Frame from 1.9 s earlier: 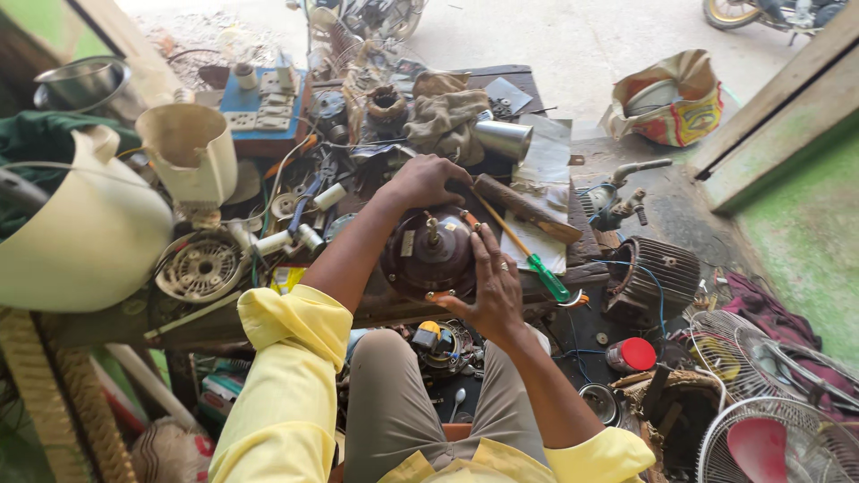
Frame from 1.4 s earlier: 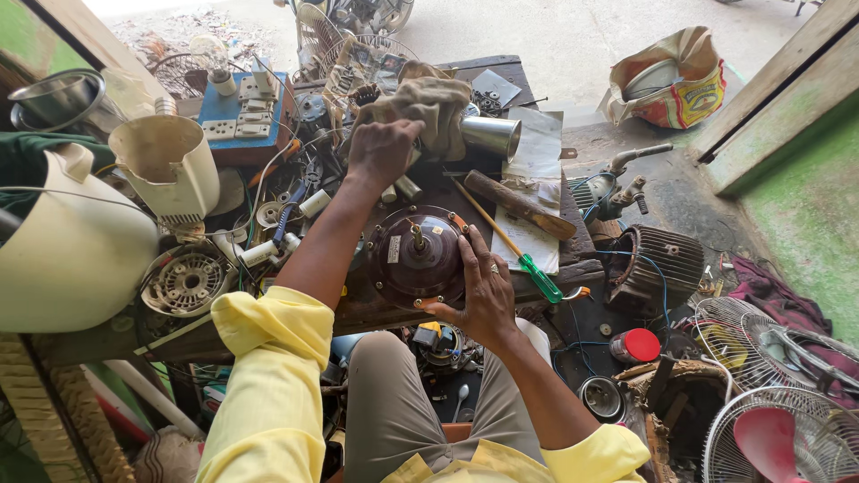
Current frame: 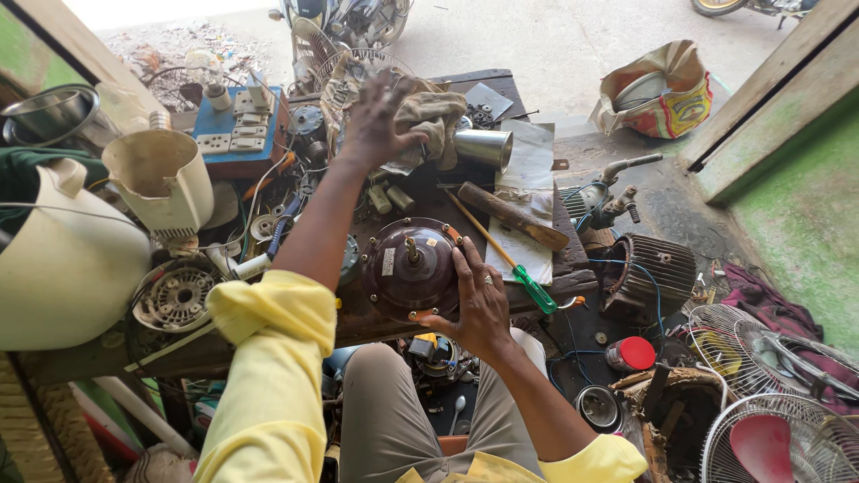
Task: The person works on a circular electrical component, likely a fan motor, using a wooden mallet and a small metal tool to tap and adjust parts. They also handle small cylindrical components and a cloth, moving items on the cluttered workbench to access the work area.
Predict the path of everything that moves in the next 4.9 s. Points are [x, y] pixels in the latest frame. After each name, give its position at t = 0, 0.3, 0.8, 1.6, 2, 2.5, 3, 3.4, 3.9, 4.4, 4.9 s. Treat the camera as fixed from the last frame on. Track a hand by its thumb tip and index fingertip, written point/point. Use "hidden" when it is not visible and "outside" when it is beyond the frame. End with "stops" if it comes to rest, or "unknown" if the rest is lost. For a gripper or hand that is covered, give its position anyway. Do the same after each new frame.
beige cloth rag: [423, 118] [398, 91] [340, 133] [334, 140] stops
steel tumbler: [483, 148] [483, 148] [483, 148] [438, 113] [457, 144] [429, 146] stops
round dark grey cap: [349, 255] [349, 255] [349, 255] [349, 255] [349, 255] [349, 255] [310, 236] [289, 241] stops
round cream vented motor cover: [177, 295] [177, 295] [177, 295] [177, 295] [177, 295] [177, 295] [177, 295] [177, 295] [139, 282] [139, 280] [172, 311]
white cylindrical capacitor: [252, 266] [252, 266] [252, 266] [252, 266] [252, 266] [252, 266] [252, 266] [252, 266] [259, 250] [262, 251] hidden
left hand: [419, 137]/[409, 88] [364, 73]/[359, 77] [443, 146]/[448, 98] [433, 149]/[423, 103] [447, 166]/[443, 122] [393, 304]/[385, 299] [370, 308]/[365, 304] [236, 287]/[215, 280] [161, 286]/[136, 271] [159, 285]/[130, 272] [211, 332]/[186, 317]
right hand: [417, 323]/[458, 250] [419, 324]/[459, 250] [416, 325]/[459, 250] [419, 325]/[460, 250] [420, 323]/[461, 250] [408, 303]/[438, 261] [350, 240]/[325, 199] [295, 263]/[256, 250] [294, 233]/[286, 229] [294, 235]/[283, 224] [300, 278]/[300, 262]

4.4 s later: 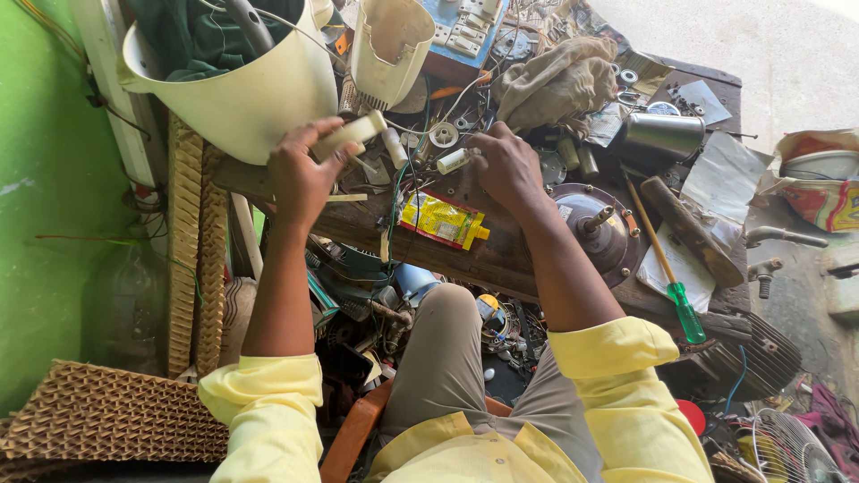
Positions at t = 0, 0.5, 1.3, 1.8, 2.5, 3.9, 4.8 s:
round cream vented motor cover: [349, 136] [346, 176] [322, 197] [347, 190] stops
white cylindrical capacitor: [452, 161] hidden hidden [462, 168] [463, 171] [466, 185] [466, 191]
small white plastic wheel: [443, 134] [443, 134] [443, 134] [443, 134] [443, 134] hidden [412, 155]
left hand: [356, 148]/[340, 124] [363, 211]/[351, 188] [341, 233]/[329, 224] [364, 223]/[354, 215] [378, 208]/[367, 203] [441, 167]/[440, 139] [406, 136]/[414, 136]
right hand: [473, 160]/[467, 144] [459, 202]/[463, 188] [461, 190]/[450, 177] [462, 200]/[455, 193] [463, 168]/[466, 159] [492, 185]/[483, 158] [490, 182]/[484, 168]

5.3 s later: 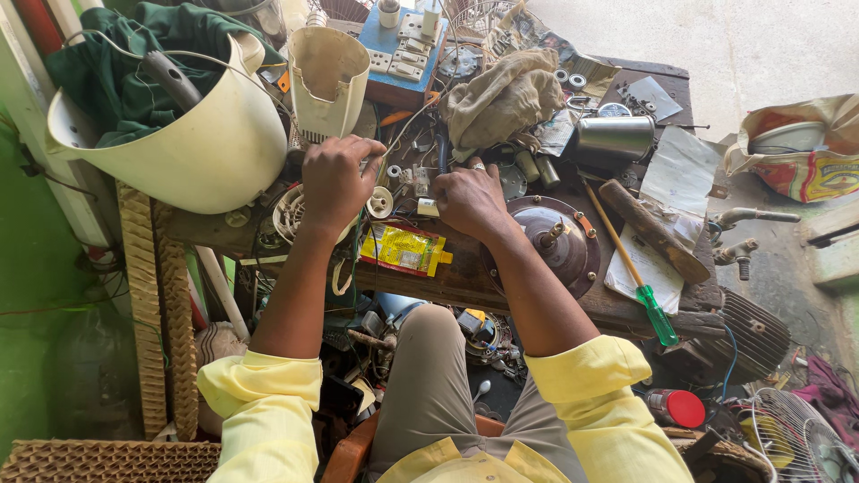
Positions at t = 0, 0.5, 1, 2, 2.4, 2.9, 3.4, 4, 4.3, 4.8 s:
left hand: [380, 161]/[381, 152] [396, 137]/[400, 136] [458, 188]/[451, 181] [576, 243]/[568, 224] [575, 242]/[556, 227] [577, 242]/[572, 221] [568, 233]/[572, 221] [566, 230]/[555, 224] [578, 239]/[559, 229] [587, 243]/[569, 231]
right hand: [443, 200]/[435, 199] [441, 205]/[438, 199] [437, 195]/[444, 187] [680, 330]/[683, 325] [666, 336]/[670, 329] [671, 338]/[674, 330] [665, 333]/[666, 327] [657, 245]/[660, 242] [615, 202]/[624, 188] [544, 152]/[536, 138]

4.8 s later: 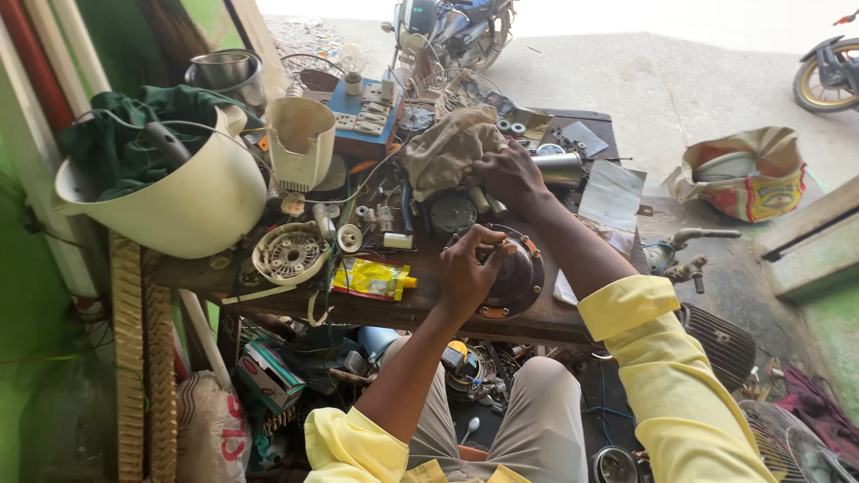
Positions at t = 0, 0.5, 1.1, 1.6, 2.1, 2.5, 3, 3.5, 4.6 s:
beige cloth rag: [450, 148] [440, 144] [442, 141] [438, 123] [424, 130] [431, 134] stops
round dark grey cap: [451, 213] [451, 213] [444, 210] [440, 161] [440, 139] [436, 164] [450, 180] stops
left hand: [515, 246]/[500, 237] [508, 244]/[500, 234] [505, 241]/[497, 230] [503, 237]/[496, 228] [504, 238]/[499, 228] [501, 237]/[489, 228] [505, 222]/[484, 216] [502, 229]/[493, 220] [490, 231]/[495, 218]
right hand: [480, 174]/[472, 163] [481, 146]/[478, 143] [448, 215]/[447, 191] [435, 175]/[436, 136] [434, 167]/[447, 119] [451, 180]/[440, 140] [489, 202]/[476, 178] [497, 207]/[498, 206] [494, 216]/[495, 212]

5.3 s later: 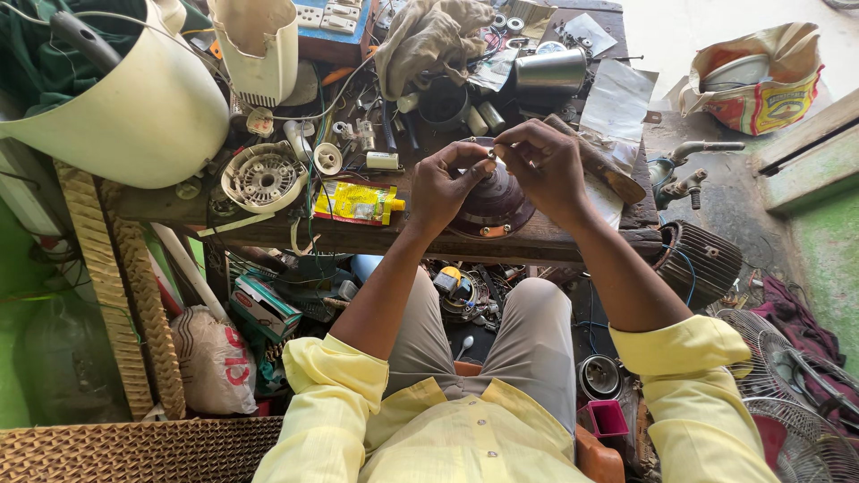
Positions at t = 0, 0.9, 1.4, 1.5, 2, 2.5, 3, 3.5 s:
silvery grey sheet: [619, 101] [619, 101] [619, 101] [619, 101] [619, 101] [619, 101] [613, 129] [578, 179]
right hand: [497, 150]/[497, 144] [505, 159]/[507, 144] [581, 193]/[589, 188] [587, 195]/[607, 180] [588, 196]/[586, 175] [611, 138]/[639, 122] [651, 121]/[631, 121] [592, 157]/[599, 143]

